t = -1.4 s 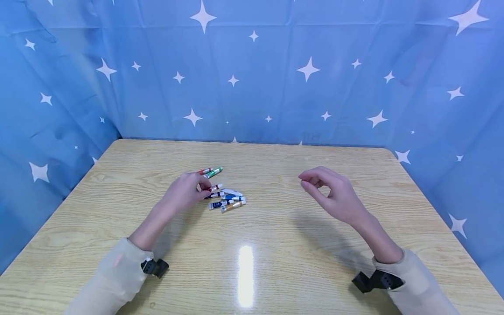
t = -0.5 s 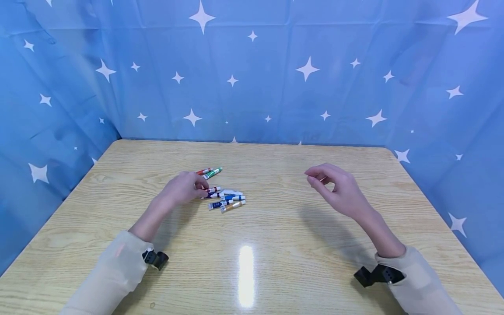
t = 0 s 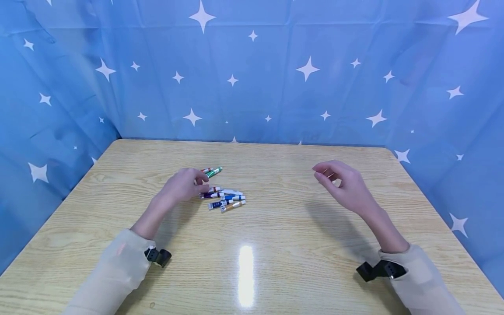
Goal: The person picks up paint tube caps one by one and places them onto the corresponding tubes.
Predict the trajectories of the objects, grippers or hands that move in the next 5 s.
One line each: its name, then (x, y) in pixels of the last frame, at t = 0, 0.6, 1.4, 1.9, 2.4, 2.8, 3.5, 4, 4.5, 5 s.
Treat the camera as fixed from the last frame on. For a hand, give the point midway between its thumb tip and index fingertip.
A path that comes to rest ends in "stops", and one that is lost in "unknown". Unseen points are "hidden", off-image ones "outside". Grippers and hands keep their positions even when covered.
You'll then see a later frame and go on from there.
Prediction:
green paint tube: (213, 172) (213, 172) (213, 172) (217, 172) (218, 174) (218, 175) (226, 173) (233, 174) (241, 179) (253, 189)
small white tube cap: hidden hidden (345, 185) (346, 185) (347, 184) hidden hidden hidden hidden (304, 184)
left hand: (215, 185) (217, 174) (220, 170) (222, 172) (222, 176) (223, 178) (233, 176) (240, 178) (248, 182) (261, 193)
right hand: (322, 173) (330, 170) (346, 173) (348, 181) (350, 186) (351, 187) (347, 177) (337, 174) (324, 176) (311, 186)

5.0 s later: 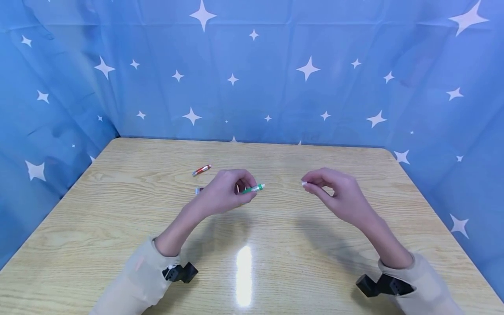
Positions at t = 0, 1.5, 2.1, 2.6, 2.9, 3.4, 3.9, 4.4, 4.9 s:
green paint tube: (253, 189) (265, 210) (269, 213) stops
small white tube cap: (304, 184) (281, 207) stops
left hand: (261, 193) (275, 215) (277, 219) stops
right hand: (311, 186) (288, 209) (290, 210) (289, 211) (289, 211) (291, 208) (292, 208) (291, 210) (289, 212)

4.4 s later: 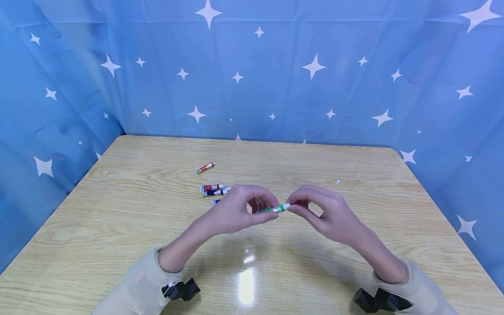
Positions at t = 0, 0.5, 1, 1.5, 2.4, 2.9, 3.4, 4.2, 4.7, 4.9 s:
green paint tube: (275, 208) (276, 210) (276, 210) (277, 212) (272, 201) (255, 192) (241, 188) (224, 185) (220, 185) (220, 188)
small white tube cap: (287, 206) (288, 208) (288, 207) (289, 208) (286, 199) (269, 190) (252, 185) (232, 183) (226, 185) (225, 187)
left hand: (283, 215) (285, 216) (285, 216) (287, 218) (282, 204) (267, 195) (251, 192) (231, 187) (226, 187) (224, 189)
right hand: (296, 209) (294, 211) (295, 210) (294, 211) (294, 202) (300, 195) (307, 188) (316, 182) stops

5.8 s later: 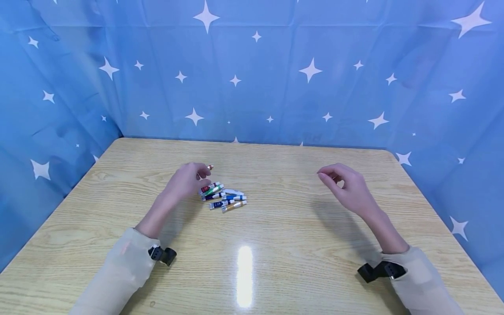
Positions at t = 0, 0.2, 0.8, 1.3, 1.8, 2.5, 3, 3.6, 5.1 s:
orange-red paint tube: (209, 167) (209, 167) (209, 167) (209, 167) (207, 170) (208, 173) (210, 170) (216, 168) (249, 180)
small white tube cap: (334, 183) (334, 183) (334, 183) (334, 183) (337, 187) hidden hidden hidden (295, 179)
left hand: (215, 178) (214, 174) (210, 167) (209, 167) (213, 171) (212, 176) (214, 173) (221, 173) (259, 185)
right hand: (327, 176) (331, 173) (340, 173) (341, 180) (342, 188) (343, 189) (342, 182) (335, 176) (304, 183)

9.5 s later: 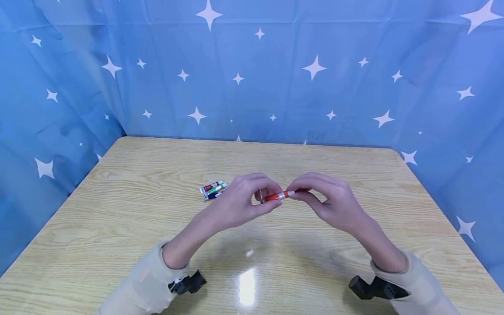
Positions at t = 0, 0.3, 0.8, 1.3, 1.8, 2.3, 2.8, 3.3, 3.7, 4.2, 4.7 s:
orange-red paint tube: (276, 197) (275, 197) (276, 197) (276, 191) (272, 186) (257, 182) (239, 177) (225, 174) (216, 172) (209, 174) (210, 181)
small white tube cap: (291, 193) (292, 193) (291, 194) (291, 187) (286, 184) (271, 178) (251, 174) (236, 170) (226, 169) (220, 172) (217, 179)
left hand: (287, 201) (287, 201) (288, 200) (287, 193) (282, 189) (268, 185) (250, 180) (234, 178) (226, 175) (218, 176) (214, 183)
right hand: (297, 194) (297, 194) (297, 195) (298, 189) (297, 185) (300, 183) (305, 182) (305, 183) (310, 184) (315, 183) (316, 182)

